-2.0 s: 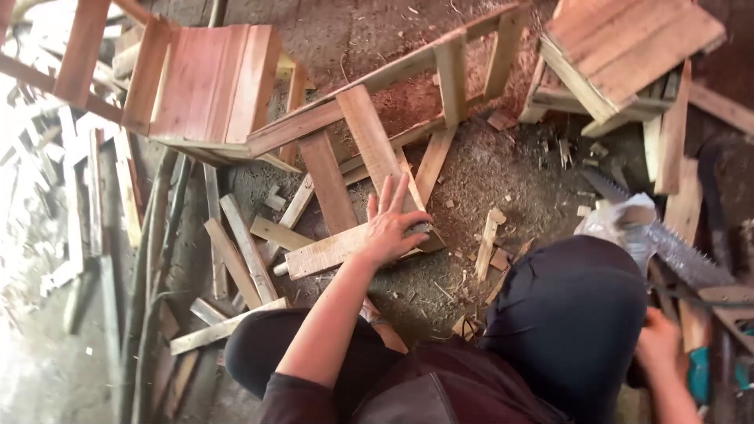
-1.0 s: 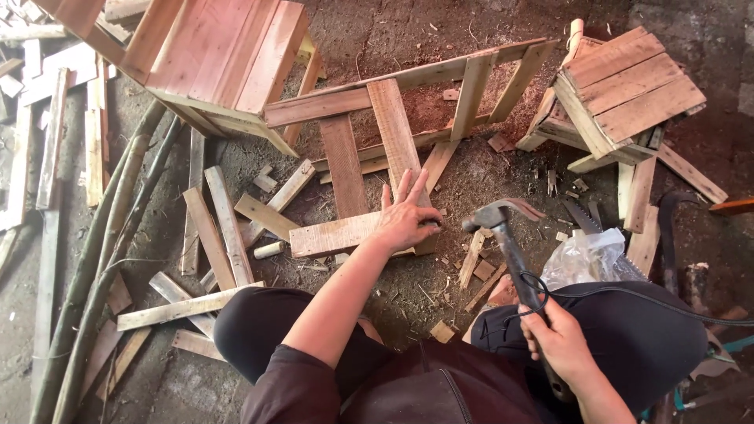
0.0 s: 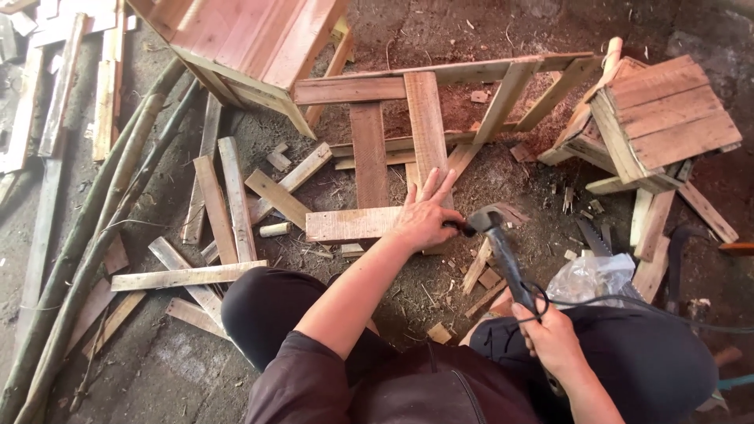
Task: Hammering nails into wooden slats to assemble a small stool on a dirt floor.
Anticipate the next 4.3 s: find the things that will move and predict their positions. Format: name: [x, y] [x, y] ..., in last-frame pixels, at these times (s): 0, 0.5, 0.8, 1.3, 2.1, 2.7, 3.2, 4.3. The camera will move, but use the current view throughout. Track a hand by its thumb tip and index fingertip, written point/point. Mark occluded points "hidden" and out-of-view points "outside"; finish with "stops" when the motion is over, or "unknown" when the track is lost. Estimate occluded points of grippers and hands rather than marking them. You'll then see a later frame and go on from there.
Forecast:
claw hammer with dark handle: [512, 273] [520, 267] [511, 276] [527, 277] [539, 274] [520, 290] [512, 291] [509, 284]
right hand: [519, 310]/[513, 312] [526, 304]/[522, 320] [516, 310]/[516, 324] [529, 314]/[525, 313] [531, 316]/[529, 314] [523, 315]/[512, 319] [517, 311]/[505, 317] [510, 318]/[507, 322]

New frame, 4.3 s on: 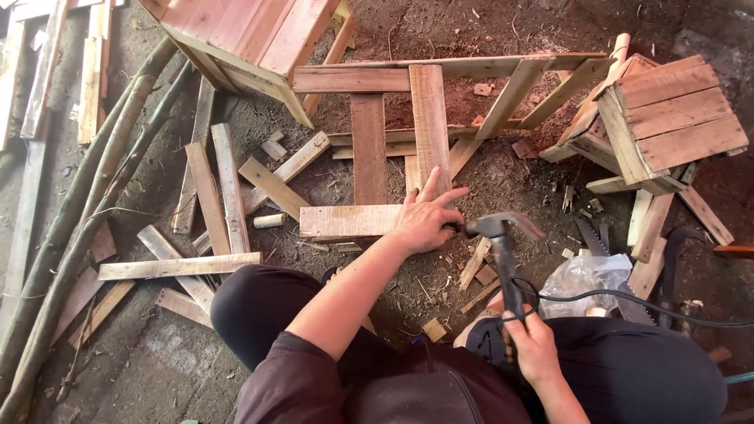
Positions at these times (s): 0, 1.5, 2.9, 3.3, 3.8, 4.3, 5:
claw hammer with dark handle: [508, 283] [514, 281] [496, 283] [502, 282] [520, 275] [507, 274] [532, 274]
left hand: [446, 234]/[460, 227] [450, 235]/[459, 227] [443, 231]/[455, 229] [445, 235]/[453, 228] [436, 226]/[460, 188] stops
right hand: [508, 318]/[504, 321] [515, 315]/[508, 319] [500, 320]/[495, 316] [505, 318]/[502, 324] [517, 313]/[513, 315] [507, 310]/[503, 313] [534, 298]/[521, 303]

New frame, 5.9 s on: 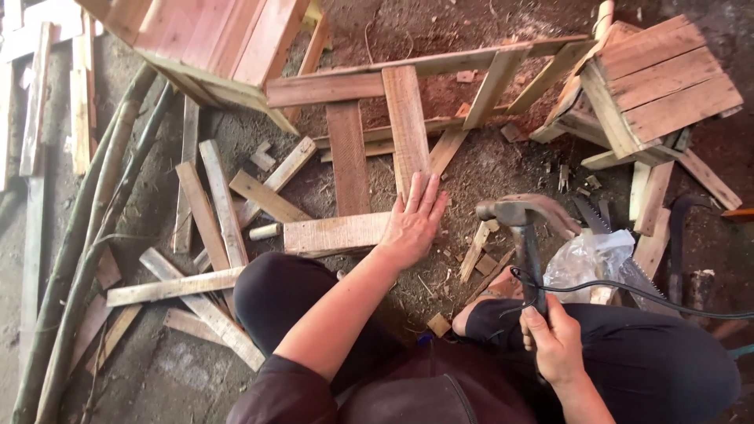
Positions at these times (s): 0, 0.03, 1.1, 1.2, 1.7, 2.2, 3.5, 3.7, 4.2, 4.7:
claw hammer with dark handle: [530, 271] [529, 270] [512, 282] [508, 276] [545, 283] [571, 276] [673, 280] stops
right hand: [530, 311]/[525, 312] [527, 311]/[523, 312] [491, 314]/[494, 307] [489, 310]/[491, 300] [508, 320]/[509, 309] [496, 300]/[498, 301] [439, 233]/[433, 222] [442, 231]/[435, 220] [441, 231]/[436, 222] [455, 236]/[447, 217]

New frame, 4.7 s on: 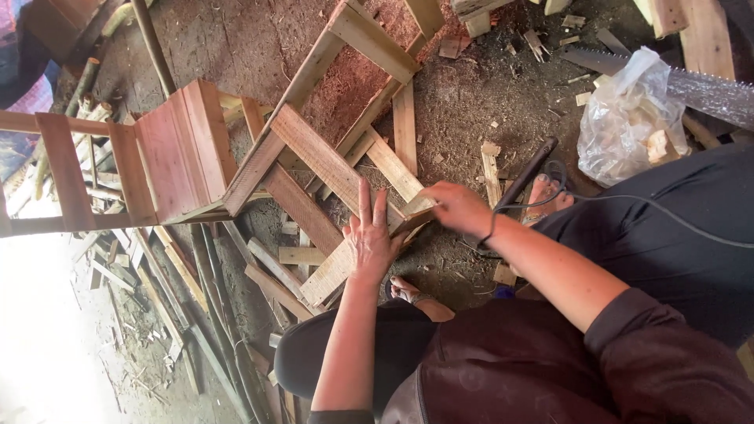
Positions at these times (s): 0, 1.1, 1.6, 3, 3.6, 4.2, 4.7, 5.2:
claw hammer with dark handle: [521, 184] [512, 179] [464, 231] [464, 234] [461, 230] [485, 230] [473, 245] [474, 241]
left hand: [403, 233]/[384, 185] [403, 234]/[381, 184] [405, 236]/[372, 187] [401, 235]/[369, 188] [393, 236]/[367, 187] [396, 232]/[363, 186] stops
right hand: [436, 208]/[417, 196] [500, 189]/[508, 173] [476, 246]/[484, 242] [471, 253]/[484, 250] [469, 249]/[483, 251] [480, 224]/[480, 244] [465, 233]/[470, 249] [462, 233]/[466, 250]

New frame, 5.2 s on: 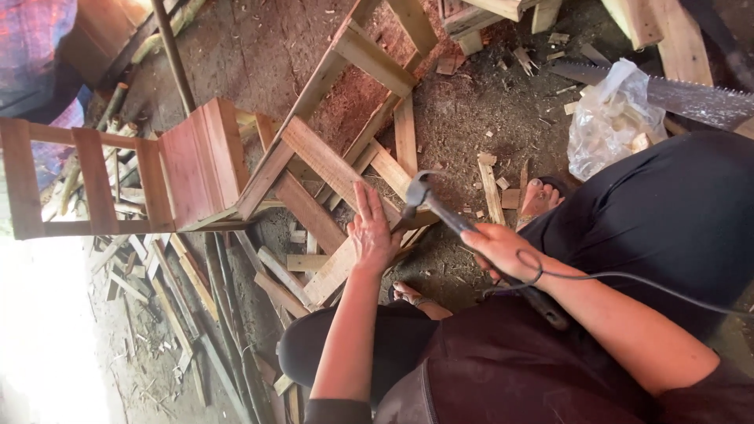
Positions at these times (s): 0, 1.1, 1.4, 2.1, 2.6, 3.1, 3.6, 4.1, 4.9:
claw hammer with dark handle: [475, 238] [478, 251] [486, 218] [457, 235] [453, 232] [449, 227] [450, 223] [452, 221] [452, 217]
right hand: [464, 232]/[469, 249] [468, 228]/[469, 254] [481, 219]/[484, 230] [459, 246]/[473, 252] [459, 242]/[470, 241] [461, 240]/[470, 241] [459, 243]/[476, 238] [457, 242]/[475, 230] [460, 236]/[478, 230]

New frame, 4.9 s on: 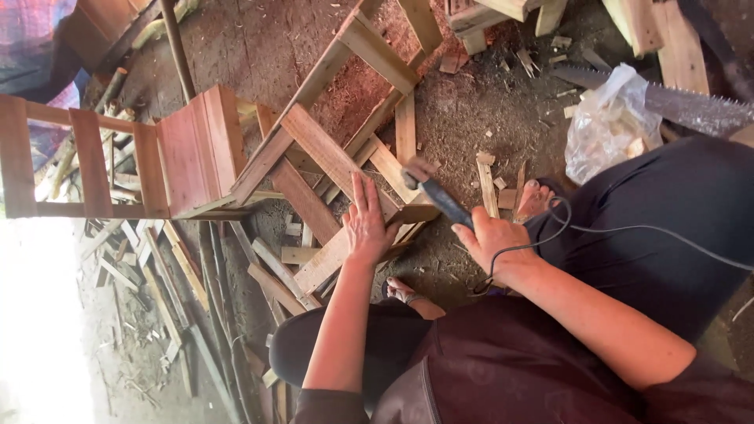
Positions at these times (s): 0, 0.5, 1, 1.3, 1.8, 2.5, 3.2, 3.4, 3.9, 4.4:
claw hammer with dark handle: [454, 210] [478, 192] [487, 186] [505, 186] [514, 178] stops
left hand: [400, 222]/[368, 177] [389, 236]/[369, 186] [388, 231]/[363, 179] [344, 237]/[309, 209] [355, 277]/[319, 237] [356, 263]/[325, 235] [355, 260]/[338, 232] [359, 261]/[344, 235] [349, 258]/[342, 240] [347, 258]/[329, 238]
right hand: [460, 229]/[478, 225] [467, 201]/[479, 197] [479, 196]/[488, 194] [495, 192]/[508, 190] [396, 254]/[406, 243] [388, 245]/[395, 242] [406, 240]/[411, 233] [421, 240]/[425, 239] [518, 205]/[524, 205] [489, 205]/[489, 205]

